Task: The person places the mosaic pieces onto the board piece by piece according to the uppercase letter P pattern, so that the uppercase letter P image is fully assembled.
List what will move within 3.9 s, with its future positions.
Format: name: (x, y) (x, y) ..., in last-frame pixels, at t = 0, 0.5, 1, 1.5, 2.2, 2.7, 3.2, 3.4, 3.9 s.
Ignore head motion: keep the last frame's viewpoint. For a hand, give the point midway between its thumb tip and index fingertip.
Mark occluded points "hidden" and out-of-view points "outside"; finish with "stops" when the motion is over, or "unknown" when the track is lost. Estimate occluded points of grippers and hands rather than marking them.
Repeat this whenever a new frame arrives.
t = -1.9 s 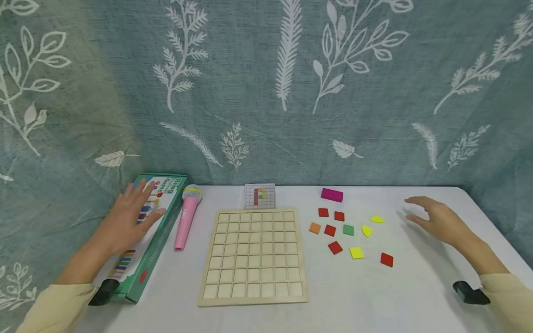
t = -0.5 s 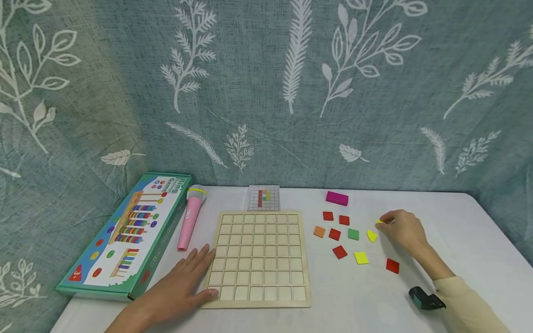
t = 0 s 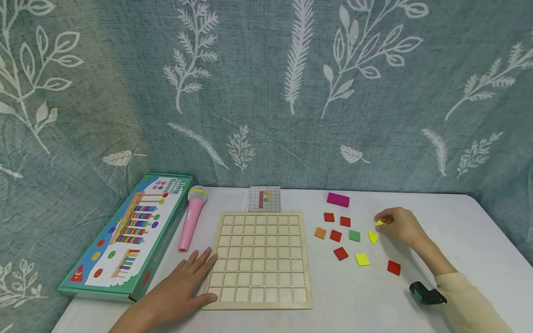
yellow quarter-circle tile: (380, 224) (377, 223) (364, 216) (345, 212) (305, 220) (280, 229) (272, 231) stops
right hand: (363, 223) (363, 222) (351, 212) (331, 208) (292, 210) (266, 217) (256, 219) stops

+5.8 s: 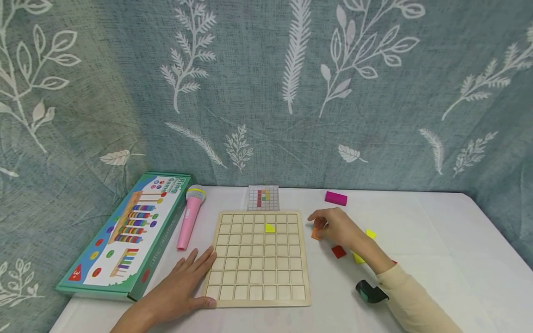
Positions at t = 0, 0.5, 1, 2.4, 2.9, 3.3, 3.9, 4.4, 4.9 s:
orange square tile: (316, 233) (301, 228) (276, 224) (257, 229) stops
right hand: (302, 225) (285, 222) (260, 218) (242, 220) (243, 220) (265, 213) (309, 211) (311, 213) (308, 209)

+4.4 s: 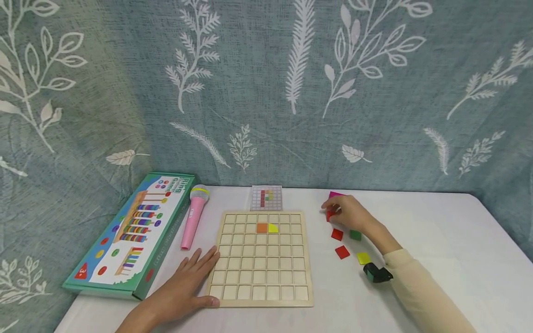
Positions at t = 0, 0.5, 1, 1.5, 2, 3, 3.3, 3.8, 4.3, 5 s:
red square tile: (330, 216) (327, 215) (308, 218) (282, 221) (256, 226) (250, 227) stops
right hand: (314, 212) (312, 209) (293, 211) (266, 215) (240, 220) (237, 221) (241, 216) (277, 209) (317, 213) (329, 215)

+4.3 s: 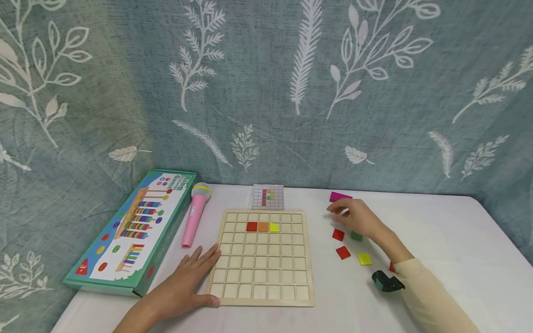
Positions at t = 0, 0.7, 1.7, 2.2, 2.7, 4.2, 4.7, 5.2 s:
red square tile: (348, 220) (349, 219) (309, 220) (275, 228) (255, 235) (250, 237) stops
right hand: (318, 214) (330, 216) (293, 213) (260, 221) (239, 228) (271, 215) (316, 225) (321, 232)

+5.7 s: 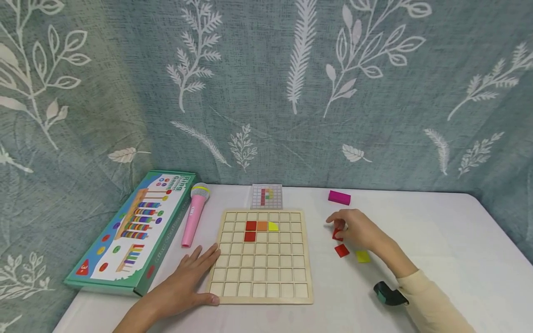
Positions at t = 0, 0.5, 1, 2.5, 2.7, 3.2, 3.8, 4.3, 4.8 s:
red square tile: (337, 235) (331, 234) (296, 233) (249, 248) stops
right hand: (319, 228) (312, 225) (278, 226) (233, 239) (233, 238) (263, 229) (317, 236) (326, 247) (324, 244)

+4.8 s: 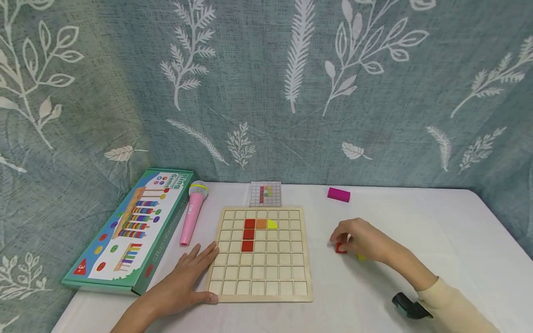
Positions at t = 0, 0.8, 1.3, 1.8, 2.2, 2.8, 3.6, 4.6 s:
red square tile: (341, 248) (290, 237) (255, 246) (248, 256) (246, 259) stops
right hand: (323, 243) (274, 231) (241, 241) (231, 249) (230, 252) (241, 249) (321, 242) (369, 260)

